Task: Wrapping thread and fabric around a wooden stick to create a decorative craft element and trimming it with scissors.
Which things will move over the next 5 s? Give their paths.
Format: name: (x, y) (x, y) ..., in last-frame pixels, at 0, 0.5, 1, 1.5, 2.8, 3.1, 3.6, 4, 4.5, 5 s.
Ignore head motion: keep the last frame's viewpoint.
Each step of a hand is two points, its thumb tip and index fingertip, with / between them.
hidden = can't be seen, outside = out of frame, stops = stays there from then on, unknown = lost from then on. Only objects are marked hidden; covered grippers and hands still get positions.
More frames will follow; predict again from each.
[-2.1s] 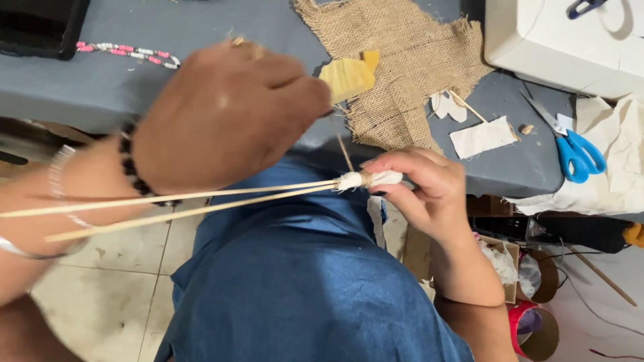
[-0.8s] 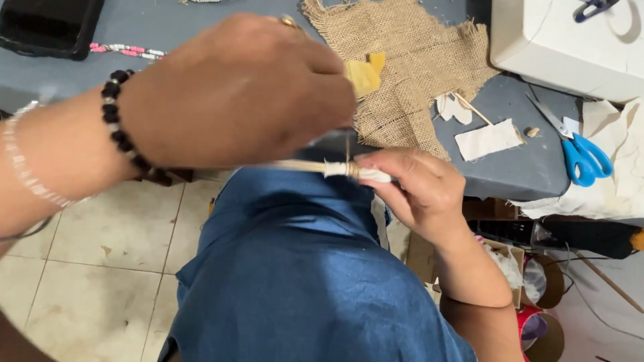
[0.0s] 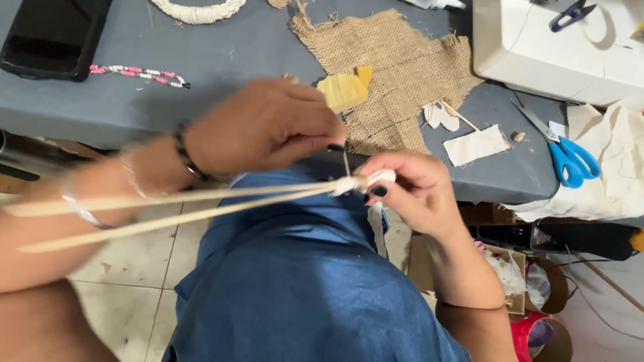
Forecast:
wooden skewers with white fabric bud: (337, 186) (342, 149) (345, 180) (384, 161) (372, 131) (389, 145) (384, 128) (393, 121) (407, 131) (423, 100)
jute twine: (347, 164) (363, 175) (350, 155) hidden (399, 139) (395, 150) (375, 151) (381, 152) (400, 138) (423, 83)
left hand: (336, 140)/(332, 143) (338, 216)/(324, 234) (338, 118)/(320, 126) (367, 179)/(340, 194) (367, 165)/(356, 162) (387, 173)/(379, 142) (358, 129)/(348, 142) (358, 127)/(357, 137) (387, 137)/(411, 124) (414, 87)/(428, 75)
right hand: (374, 188)/(363, 169) (379, 164)/(384, 149) (383, 182)/(378, 168) (379, 169)/(381, 151) (384, 147)/(405, 130) (399, 157)/(406, 132) (387, 182)/(374, 169) (389, 170)/(380, 168) (414, 135)/(412, 130) (439, 71)/(434, 74)

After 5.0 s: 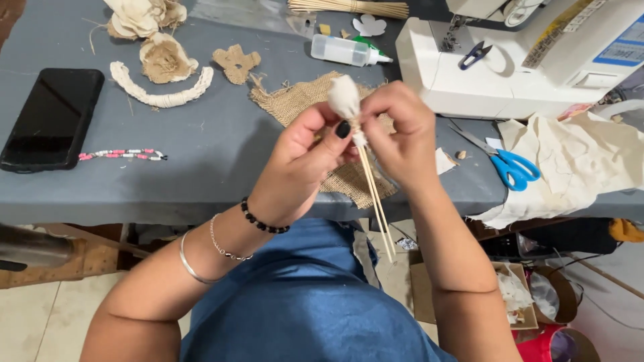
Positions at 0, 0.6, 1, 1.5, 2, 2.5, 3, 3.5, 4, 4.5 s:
wooden skewers with white fabric bud: (358, 139) (325, 153) (313, 175) (297, 164) (325, 185) (328, 175) (345, 178) (366, 179) (341, 141) (324, 137)
blue-handled scissors: (500, 158) (500, 158) (500, 158) (500, 158) (500, 158) (500, 158) (500, 158) (500, 158) (497, 150) (537, 153)
jute twine: (355, 126) (324, 152) (304, 172) (305, 172) (305, 171) (310, 162) (336, 180) (351, 182) (323, 147) hidden
left hand: (346, 130)/(356, 119) (318, 171)/(316, 130) (297, 176)/(283, 188) (294, 171)/(293, 178) (296, 191)/(311, 174) (307, 178)/(312, 168) (319, 181)/(327, 169) (338, 184)/(348, 172) (316, 152)/(323, 142) (302, 151)/(308, 138)
right hand: (368, 115)/(363, 118) (328, 166)/(327, 153) (315, 192)/(306, 172) (309, 163)/(302, 162) (308, 156)/(296, 160) (331, 179)/(339, 176) (341, 181)/(345, 185) (355, 189)/(374, 168) (514, 173)/(515, 148) (552, 182)/(556, 153)

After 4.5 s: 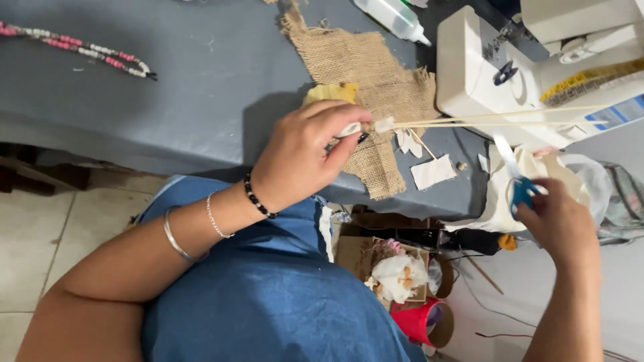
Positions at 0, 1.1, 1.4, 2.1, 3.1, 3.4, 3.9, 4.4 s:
wooden skewers with white fabric bud: (390, 125) (385, 127) (385, 124) (386, 125) (390, 116) (393, 111) (391, 108) (387, 113)
blue-handled scissors: (519, 183) (419, 166) (417, 168) (406, 160) (412, 146) (410, 138) (432, 166) (381, 138)
right hand: (524, 211)/(533, 187) (441, 187)/(441, 154) (424, 183)/(434, 159) (400, 179)/(425, 153) (384, 168)/(430, 125) (384, 155)/(432, 116) (401, 170)/(427, 135) (388, 122)/(403, 105)

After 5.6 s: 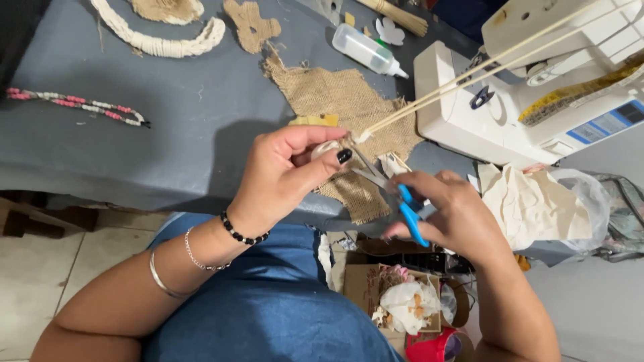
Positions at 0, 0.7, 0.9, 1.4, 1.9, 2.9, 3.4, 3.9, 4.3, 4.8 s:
wooden skewers with white fabric bud: (369, 133) (371, 144) (371, 144) (375, 154) (379, 152) (371, 159) (365, 159) (368, 162) stops
blue-handled scissors: (394, 192) (411, 183) (411, 183) (411, 176) (410, 177) (468, 168) (457, 177) (413, 184) (405, 174) (405, 175)
left hand: (340, 157)/(347, 135) (339, 168)/(350, 148) (340, 168)/(350, 147) (356, 183)/(356, 161) (352, 182)/(352, 168) (350, 182)/(359, 159) (342, 180)/(351, 157) (340, 184)/(353, 167) (345, 190)/(358, 175) (347, 184)/(359, 178)
right hand: (388, 233)/(394, 187) (394, 210)/(426, 174) (394, 204)/(426, 173) (390, 188)/(435, 162) (388, 188)/(433, 169) (398, 181)/(427, 146) (395, 190)/(416, 159) (399, 191)/(429, 155) (442, 181)/(430, 146) (389, 183)/(427, 153)

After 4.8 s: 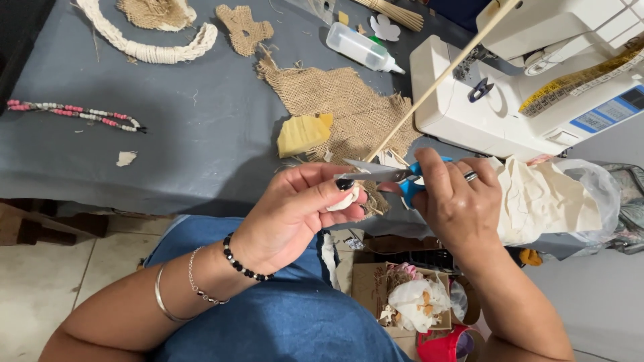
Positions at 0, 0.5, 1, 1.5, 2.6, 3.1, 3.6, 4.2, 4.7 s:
wooden skewers with white fabric bud: (366, 164) (362, 161) (359, 149) (354, 146) (350, 137) (354, 140) (362, 161) (359, 150) (355, 51)
blue-handled scissors: (402, 175) (401, 175) (403, 174) (399, 172) (395, 181) (395, 180) (389, 219) (402, 189) (394, 142)
left hand: (343, 186)/(354, 179) (341, 187)/(351, 169) (337, 174)/(339, 154) (333, 162)/(334, 147) (326, 151)/(331, 139) (325, 152)/(335, 135) (336, 175)/(344, 155) (330, 164)/(342, 146) (328, 49)/(344, 46)
right hand: (387, 184)/(424, 151) (388, 186)/(420, 161) (383, 185)/(428, 158) (379, 181)/(421, 163) (371, 204)/(415, 177) (373, 203)/(410, 176) (400, 266)/(369, 244) (380, 224)/(383, 204) (419, 156)/(409, 135)

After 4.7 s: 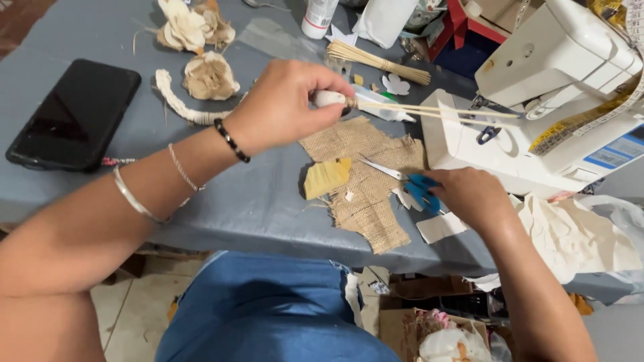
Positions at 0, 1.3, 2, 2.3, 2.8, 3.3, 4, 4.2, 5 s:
wooden skewers with white fabric bud: (362, 105) (358, 131) (350, 126) (353, 136) (361, 156) (355, 119) (365, 144) (367, 146) (370, 149)
blue-handled scissors: (406, 180) (397, 170) stops
left hand: (340, 104)/(353, 101) (334, 133)/(344, 124) (335, 128)/(349, 121) (338, 135)/(349, 130) (348, 134)/(351, 136) (334, 117)/(344, 107) (340, 137)/(358, 129) (336, 134)/(354, 122) (350, 144)/(357, 132)
right hand: (431, 192)/(420, 173) (352, 136)/(353, 134) (364, 122)/(356, 118) (359, 129)/(354, 129) (369, 151)/(359, 155) (350, 130)/(348, 131) (371, 143)/(365, 142) (379, 149)/(371, 147) (361, 134)/(364, 129)

